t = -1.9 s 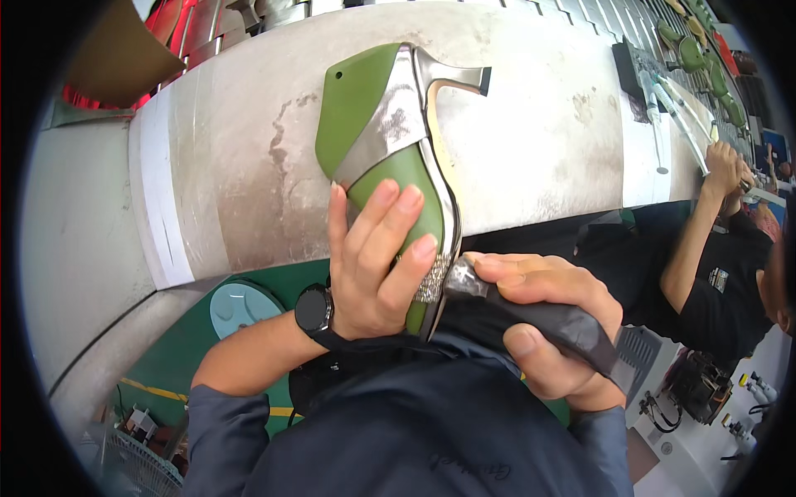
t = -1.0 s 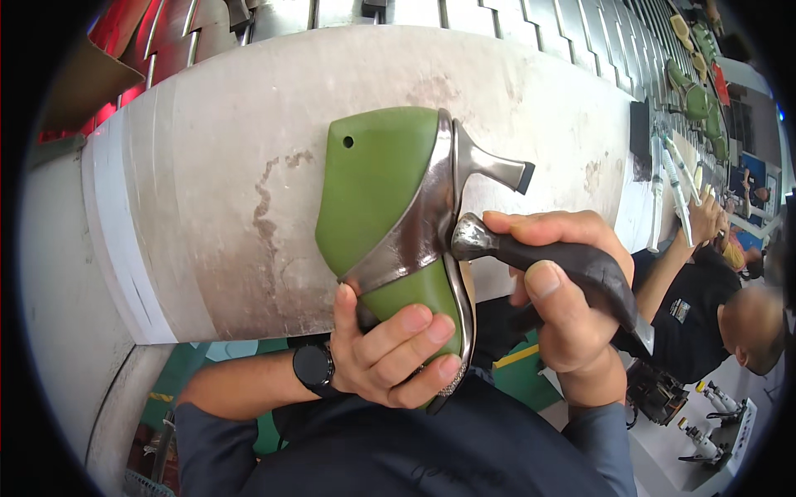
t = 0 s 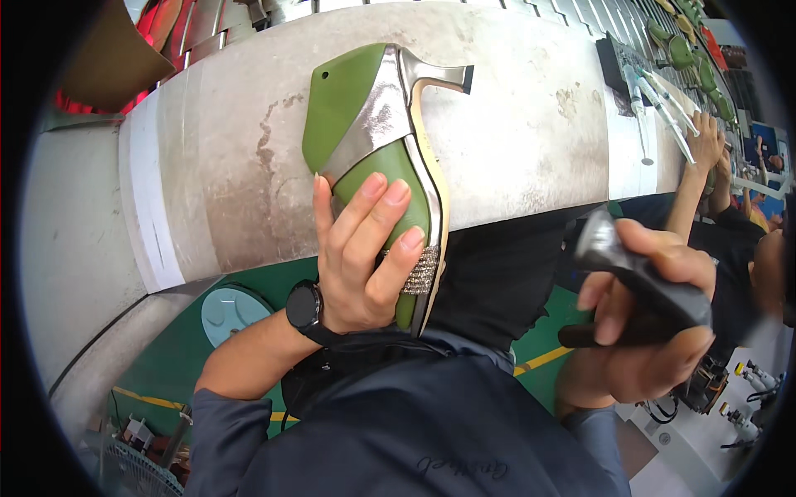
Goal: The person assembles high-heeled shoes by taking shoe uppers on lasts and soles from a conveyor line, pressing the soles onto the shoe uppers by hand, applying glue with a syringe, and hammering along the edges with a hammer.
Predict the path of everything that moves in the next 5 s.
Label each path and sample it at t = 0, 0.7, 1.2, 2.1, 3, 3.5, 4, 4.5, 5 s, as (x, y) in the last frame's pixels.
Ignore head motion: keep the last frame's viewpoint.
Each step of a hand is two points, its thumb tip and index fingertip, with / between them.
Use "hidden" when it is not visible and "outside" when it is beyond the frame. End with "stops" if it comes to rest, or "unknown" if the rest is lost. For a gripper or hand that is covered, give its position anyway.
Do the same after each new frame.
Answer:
silver high-heeled shoe on green last: (379, 168) (387, 164) (383, 165) (388, 166) (370, 159) outside outside stops
cobbler's hammer: (649, 292) (614, 255) (490, 204) (515, 197) (570, 108) stops
tan sole with silver heel: hidden hidden outside outside outside outside outside outside (474, 47)
left hand: (418, 244)/(417, 232) (441, 251)/(424, 218) (430, 245)/(423, 232) (397, 257)/(439, 216) (316, 170)/(330, 119) outside outside outside outside
right hand: (719, 357)/(664, 252) (568, 207)/(613, 136) (418, 213)/(475, 94) (471, 184)/(461, 96) (417, 268)/(419, 138) (518, 131)/(549, 94) (504, 159)/(537, 96) (522, 145)/(539, 114) (507, 73)/(483, 74)

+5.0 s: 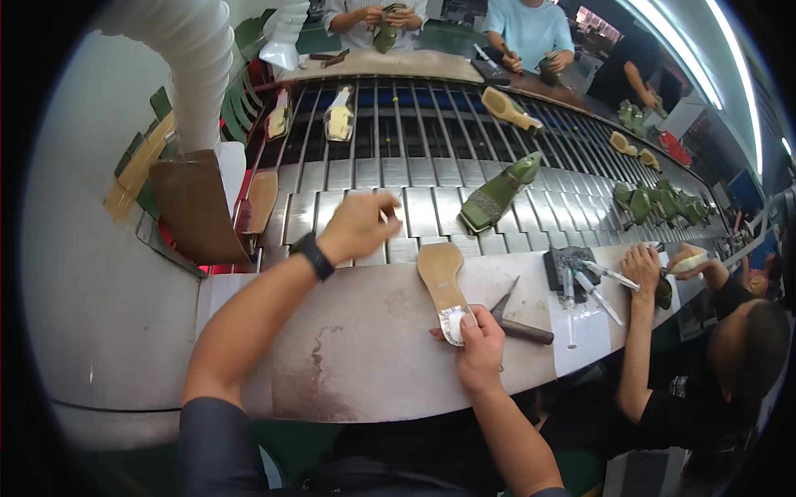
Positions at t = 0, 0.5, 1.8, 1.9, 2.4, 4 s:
tan sole with silver heel: (445, 288) (435, 286) (447, 296) (445, 293) (467, 397) (431, 429)
silver shoe upper on green last: (338, 116) (331, 110) (306, 385) (310, 371) (307, 357) (364, 441)
left hand: (398, 217)/(395, 204) (346, 129)/(310, 114) (285, 344)/(259, 302) (289, 316)/(272, 275) (263, 300)/(268, 259) (421, 486)/(444, 388)
right hand: (461, 311)/(448, 311) (425, 340)/(439, 315) (429, 319)/(437, 344) (429, 323)/(437, 339) (487, 444)/(487, 425) (432, 455)/(402, 445)

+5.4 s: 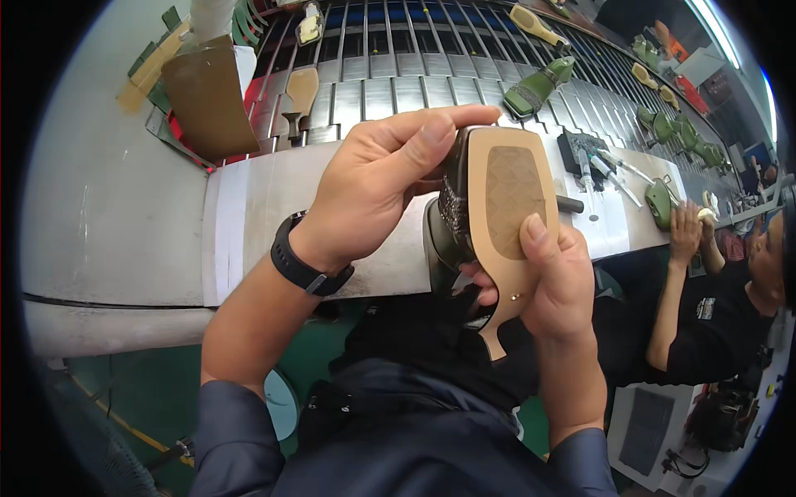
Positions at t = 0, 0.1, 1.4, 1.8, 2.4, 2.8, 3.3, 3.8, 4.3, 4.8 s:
tan sole with silver heel: (512, 230) (515, 230) (384, 271) (364, 270) (356, 225) (407, 195) (426, 198) (489, 262) (425, 257) (402, 261)
silver shoe upper on green last: (453, 217) (455, 218) (420, 237) (404, 233) (394, 201) (380, 224) (404, 238) (473, 239) (397, 243) (380, 231)
left hand: (443, 103)/(493, 120) (450, 103)/(494, 112) (366, 157)/(394, 174) (362, 170)/(351, 172) (367, 133)/(348, 130) (413, 78)/(400, 88) (456, 96)/(442, 101) (350, 187)/(411, 201) (378, 120)/(427, 165) (340, 146)/(417, 186)
right hand: (528, 213)/(481, 226) (535, 205)/(486, 217) (419, 293)/(420, 310) (382, 283)/(400, 299) (387, 256)/(401, 263) (420, 198)/(425, 230) (444, 184)/(470, 183) (566, 245)/(552, 224) (444, 240)/(452, 182) (425, 252)/(418, 221)

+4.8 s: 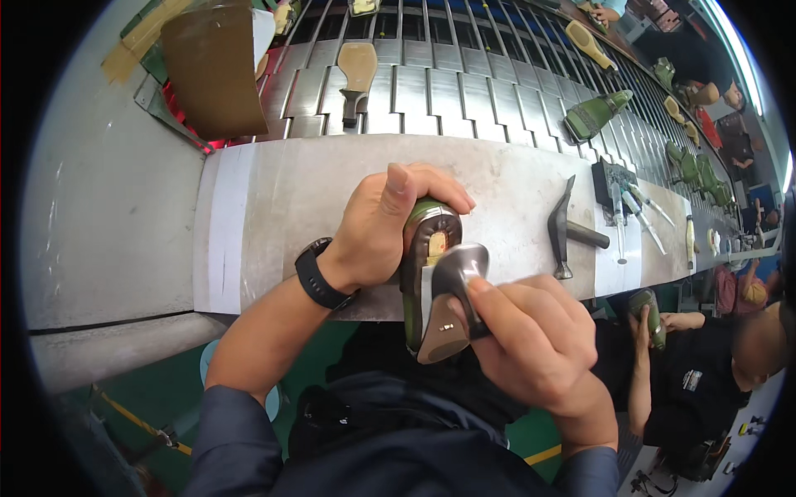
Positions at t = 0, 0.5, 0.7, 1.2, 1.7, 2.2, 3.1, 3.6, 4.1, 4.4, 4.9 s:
tan sole with silver heel: (448, 311) (424, 305) (421, 304) (445, 266) (450, 272) (448, 274) (452, 276) (452, 273) (426, 291) stops
silver shoe upper on green last: (420, 267) (407, 269) (402, 269) (411, 261) (416, 270) (416, 275) (422, 272) (420, 268) (422, 250) stops
right hand: (471, 298)/(479, 272) (446, 276)/(446, 248) (443, 277)/(442, 247) (447, 197)/(466, 172) (430, 208)/(453, 231) (433, 218)/(460, 237) (438, 241)/(467, 247) (440, 216)/(461, 195) (444, 282)/(445, 216) (437, 287)/(439, 220) (443, 281)/(442, 224)

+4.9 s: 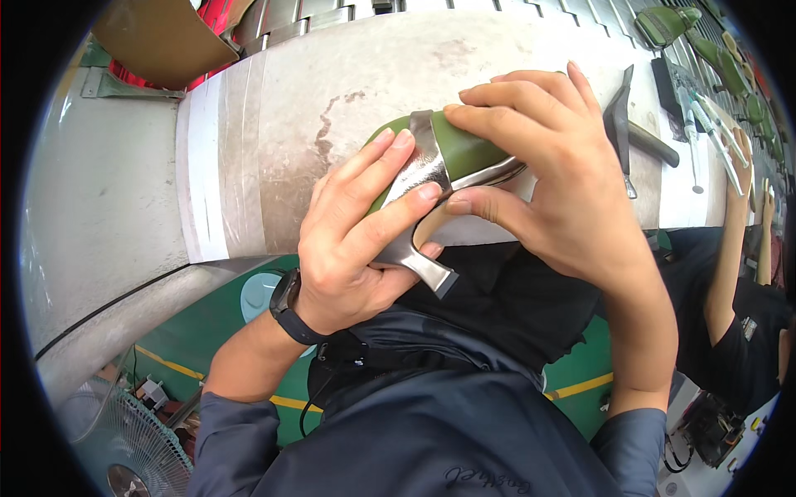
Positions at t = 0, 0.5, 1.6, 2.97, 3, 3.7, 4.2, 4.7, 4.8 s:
cobbler's hammer: (627, 132) (627, 132) (623, 143) (650, 199) (648, 200) (667, 132) (632, 228) (523, 296) (551, 292)
tan sole with silver heel: (445, 214) (474, 194) (534, 159) (553, 133) (553, 134) (549, 151) (561, 136) (527, 176) (489, 194)
silver shoe upper on green last: (442, 155) (456, 142) (522, 131) (521, 151) (519, 148) (526, 151) (547, 133) (531, 148) (484, 152)
left hand: (433, 237)/(435, 181) (446, 275)/(439, 157) (536, 164)/(558, 51) (492, 194)/(556, 78) (492, 193)/(553, 75) (490, 205)/(551, 88) (503, 194)/(557, 73) (494, 188)/(560, 68) (496, 178)/(533, 73)
right hand: (472, 195)/(463, 110) (499, 183)/(494, 80) (641, 157)/(632, 109) (579, 202)/(586, 143) (576, 203)/(584, 147) (615, 123)/(604, 114) (571, 210)/(580, 149) (483, 244)/(516, 193) (503, 240)/(536, 187)

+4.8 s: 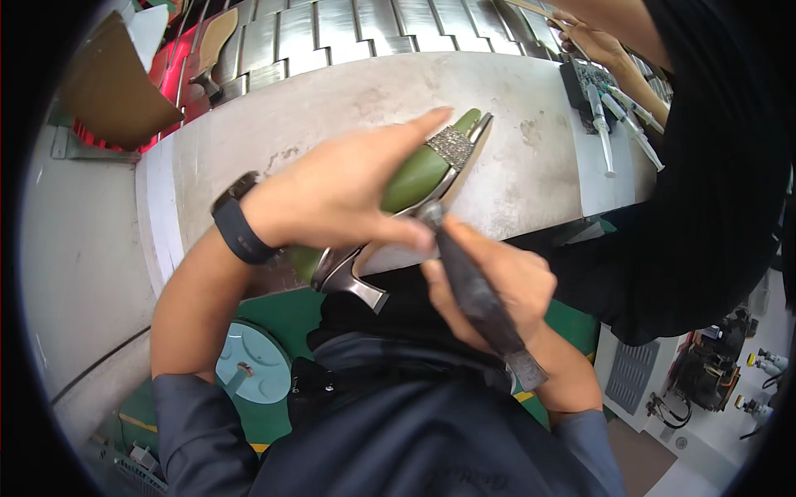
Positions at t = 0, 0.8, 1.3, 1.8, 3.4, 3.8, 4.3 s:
cobbler's hammer: (476, 292) (443, 311) (598, 271) (669, 356) (512, 312) (494, 360) (566, 321)
tan sole with silver heel: (417, 221) (416, 224) (471, 160) (526, 283) (414, 214) (413, 219) (421, 219)
silver shoe upper on green last: (408, 186) (403, 186) (419, 145) (484, 281) (359, 197) (356, 203) (362, 197)
left hand: (421, 207)/(444, 111) (422, 179)/(414, 150) (486, 226)/(510, 48) (515, 264)/(594, 163) (395, 268)/(400, 243) stops
right hand: (434, 257)/(452, 210) (395, 290)/(391, 239) (539, 265)/(548, 201) (599, 402)/(621, 276) (463, 316)/(444, 269) (445, 350)/(429, 305) (494, 342)/(500, 269)

